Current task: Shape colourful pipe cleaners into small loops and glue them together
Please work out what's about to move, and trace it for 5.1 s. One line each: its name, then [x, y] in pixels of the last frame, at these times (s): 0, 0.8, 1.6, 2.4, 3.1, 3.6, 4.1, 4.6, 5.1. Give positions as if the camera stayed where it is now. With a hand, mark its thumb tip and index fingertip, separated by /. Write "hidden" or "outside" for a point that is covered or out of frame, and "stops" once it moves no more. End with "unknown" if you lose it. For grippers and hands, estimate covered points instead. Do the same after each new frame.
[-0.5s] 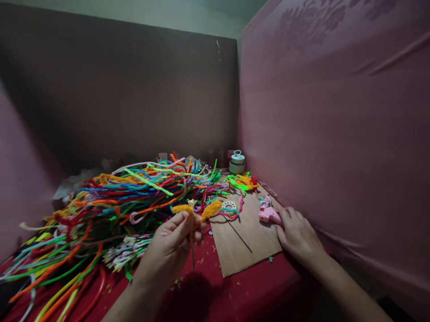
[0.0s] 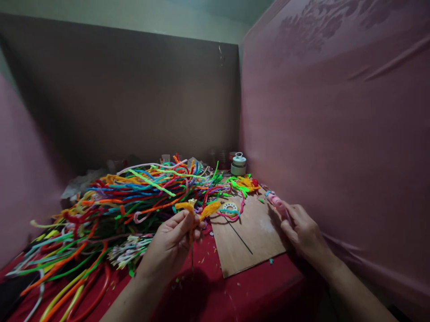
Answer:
pink hot glue gun: [279, 206] [255, 242] [249, 238] [251, 240] [261, 243] [250, 243] [251, 244] stops
orange pipe cleaner flower on a wire stem: [196, 213] [198, 215] [200, 217] stops
left hand: [195, 214]/[198, 219] [198, 217]/[200, 225] [200, 219]/[205, 224] stops
right hand: [284, 218]/[278, 206] [251, 263]/[245, 244] [248, 258]/[240, 237] [248, 258]/[240, 236] [257, 260]/[253, 243] [250, 261]/[243, 245] [252, 262]/[248, 244] stops

